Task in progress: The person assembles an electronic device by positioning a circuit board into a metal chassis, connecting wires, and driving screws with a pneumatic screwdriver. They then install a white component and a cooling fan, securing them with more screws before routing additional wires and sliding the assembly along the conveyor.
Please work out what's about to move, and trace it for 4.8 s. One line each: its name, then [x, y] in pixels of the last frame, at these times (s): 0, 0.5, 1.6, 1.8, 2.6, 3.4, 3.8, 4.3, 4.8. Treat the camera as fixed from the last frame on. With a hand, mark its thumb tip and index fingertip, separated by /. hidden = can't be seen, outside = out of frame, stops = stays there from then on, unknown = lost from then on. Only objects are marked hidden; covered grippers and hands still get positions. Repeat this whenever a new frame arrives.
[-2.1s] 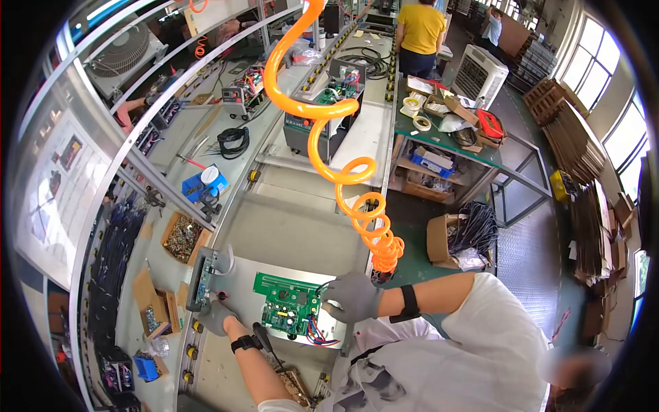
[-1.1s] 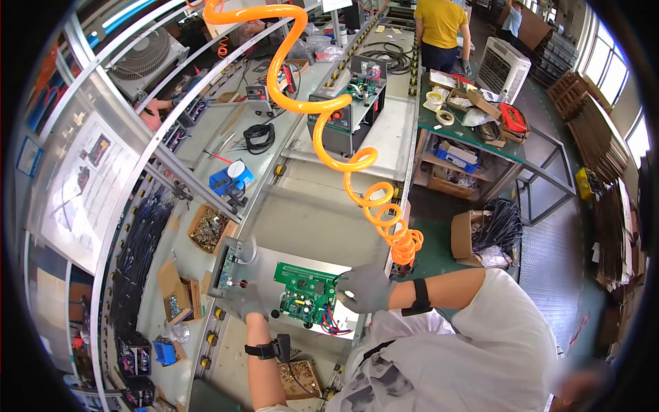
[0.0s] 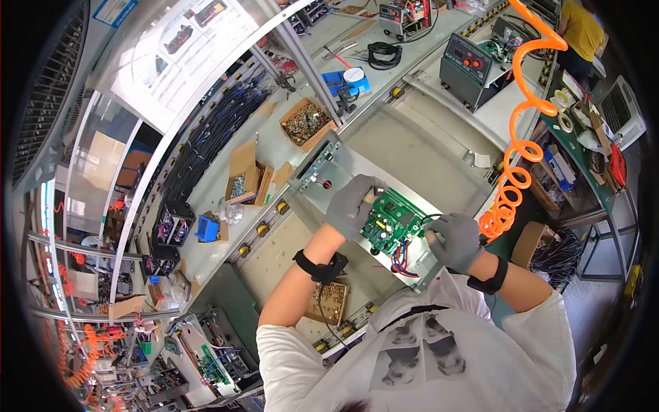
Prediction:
metal chassis with green circuit board: [375, 213] [367, 210] [369, 212] [368, 211] [369, 210] [363, 222] [353, 224] [366, 212] [369, 209]
white ribbon cable: [347, 171] [348, 182] [352, 190] [352, 187] [354, 181] [352, 185] [343, 199] stops
left hand: [373, 191]/[380, 186] [368, 220]/[369, 195] [366, 235]/[375, 232] [365, 233]/[364, 206] [358, 221]/[344, 198] [345, 235]/[359, 207] [359, 268]/[357, 259] [391, 248]/[394, 240] [423, 236]/[421, 234]
right hand: [432, 234]/[433, 230] [432, 234]/[434, 230] [433, 233]/[434, 229] [434, 233]/[434, 229] [433, 233]/[434, 229] [430, 235]/[430, 231] [424, 255]/[436, 252] [434, 205]/[450, 206] [434, 199]/[450, 203]

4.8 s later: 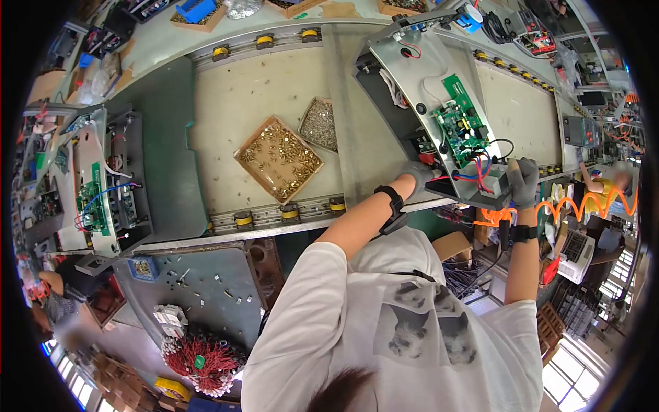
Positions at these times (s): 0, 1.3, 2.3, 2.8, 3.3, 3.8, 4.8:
metal chassis with green circuit board: [438, 111] [430, 109] [427, 107] [425, 109] [425, 108] [422, 104] [429, 106]
black wire with white connector: hidden [403, 141] [420, 154] hidden hidden hidden [447, 165]
left hand: [437, 174]/[429, 170] [405, 147]/[399, 137] [425, 158]/[426, 153] [426, 154]/[428, 149] [429, 153]/[432, 147] [441, 156]/[423, 139] [448, 160]/[445, 156]

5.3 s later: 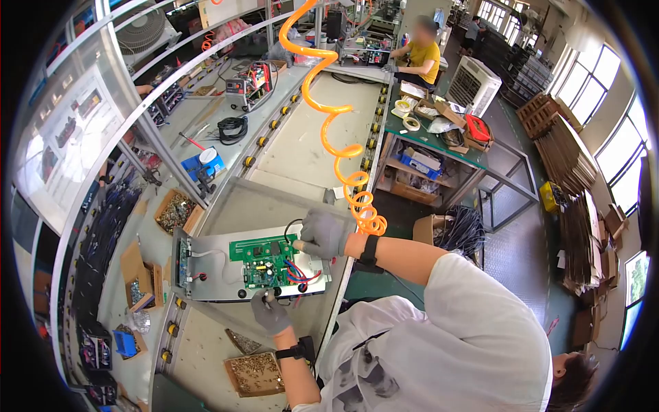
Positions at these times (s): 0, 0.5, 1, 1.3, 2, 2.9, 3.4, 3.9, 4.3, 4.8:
black wire with white connector: [278, 299] [266, 292] [266, 296] [247, 301] [254, 307] [252, 286] [252, 286] [254, 285] [238, 291] [238, 291]
left hand: [268, 293]/[265, 293] [257, 286]/[251, 288] [263, 294]/[254, 293] [236, 300]/[224, 301] [255, 312]/[252, 308] [256, 296]/[256, 295] [254, 295]/[252, 293] [259, 292]/[257, 291] [219, 303]/[211, 302] [247, 302]/[244, 290]
right hand: [299, 247]/[316, 244] [299, 246]/[315, 243] [299, 244]/[316, 241] [299, 246]/[315, 241] [263, 305]/[251, 299] [248, 279]/[249, 277] [247, 281]/[249, 279] [247, 283]/[251, 280] [262, 312]/[250, 304] [320, 245]/[308, 213]

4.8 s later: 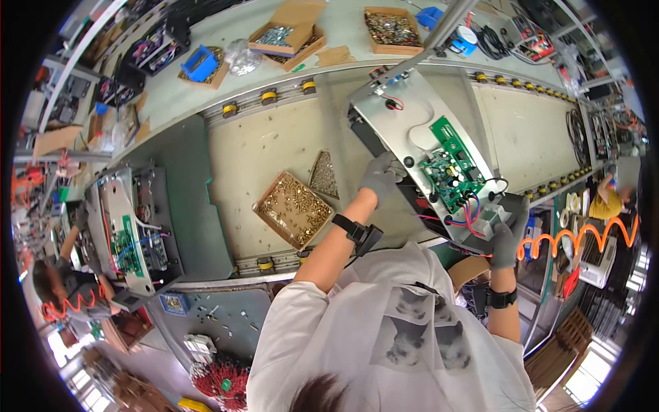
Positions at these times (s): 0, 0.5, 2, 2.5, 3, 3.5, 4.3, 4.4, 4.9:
metal chassis with green circuit board: [432, 149] [442, 142] [448, 139] [451, 132] [465, 118] [462, 122] [453, 132] [451, 132] [426, 146]
red and black wire with white connector: hidden hidden [384, 162] [367, 158] [390, 160] [391, 168] [385, 144] [380, 147] [382, 154]
left hand: [392, 169]/[403, 158] [397, 167]/[400, 164] [386, 178]/[384, 175] [358, 179]/[358, 170] [407, 199]/[407, 188] [397, 210]/[392, 198] [373, 138]/[373, 137] [377, 149]/[374, 147] [381, 166]/[378, 150]
right hand: [503, 224]/[521, 197] [525, 167]/[527, 139] [524, 181]/[525, 163] [526, 182]/[525, 163] [535, 177]/[536, 156] [532, 180]/[531, 162] [528, 183]/[527, 163] [527, 182]/[526, 163] [471, 193]/[472, 171]

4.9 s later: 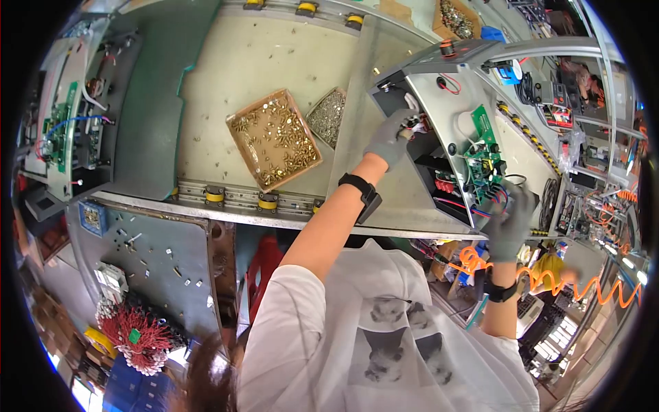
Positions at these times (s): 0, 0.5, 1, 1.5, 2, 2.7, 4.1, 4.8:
red and black wire with white connector: [416, 122] [411, 125] [415, 120] [406, 125] [404, 128] [409, 135] [404, 127] [413, 118]
left hand: [408, 133]/[414, 115] [405, 137]/[408, 119] [411, 126]/[410, 119] [393, 125]/[400, 117] [396, 132]/[402, 122] [406, 127]/[405, 116] [406, 130]/[414, 124] [417, 121]/[406, 123]
right hand: [501, 202]/[511, 182] [411, 135]/[416, 131] [416, 125]/[417, 126] [421, 139]/[417, 135] [399, 145]/[400, 140] [415, 137]/[417, 123] [401, 132]/[410, 130] [412, 141]/[421, 126]

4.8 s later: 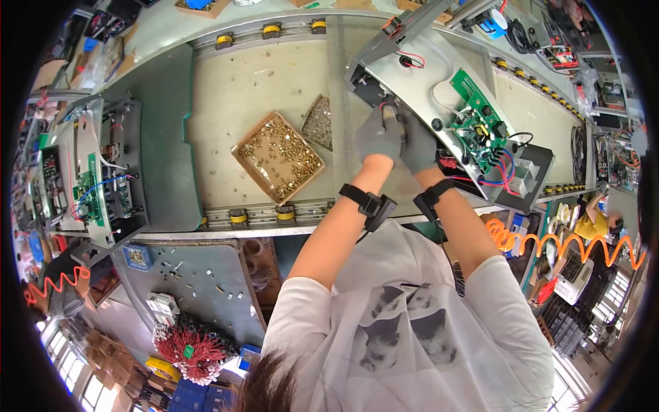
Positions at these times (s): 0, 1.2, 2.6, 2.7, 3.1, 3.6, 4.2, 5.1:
red and black wire with white connector: [389, 105] [389, 108] [393, 115] [401, 128] [428, 150] [440, 160] [434, 147] [430, 146]
left hand: [390, 108]/[385, 111] [394, 111]/[380, 104] [379, 124]/[373, 114] [387, 147]/[381, 128] [432, 189]/[442, 171] [421, 155]/[419, 148] [422, 128]/[424, 115] [423, 127]/[423, 124]
right hand: [396, 128]/[401, 110] [397, 117]/[398, 109] [404, 125]/[401, 118] [410, 138]/[408, 130] [450, 192]/[452, 179] [456, 179]/[463, 164] [455, 162]/[456, 155] [440, 167]/[445, 157]

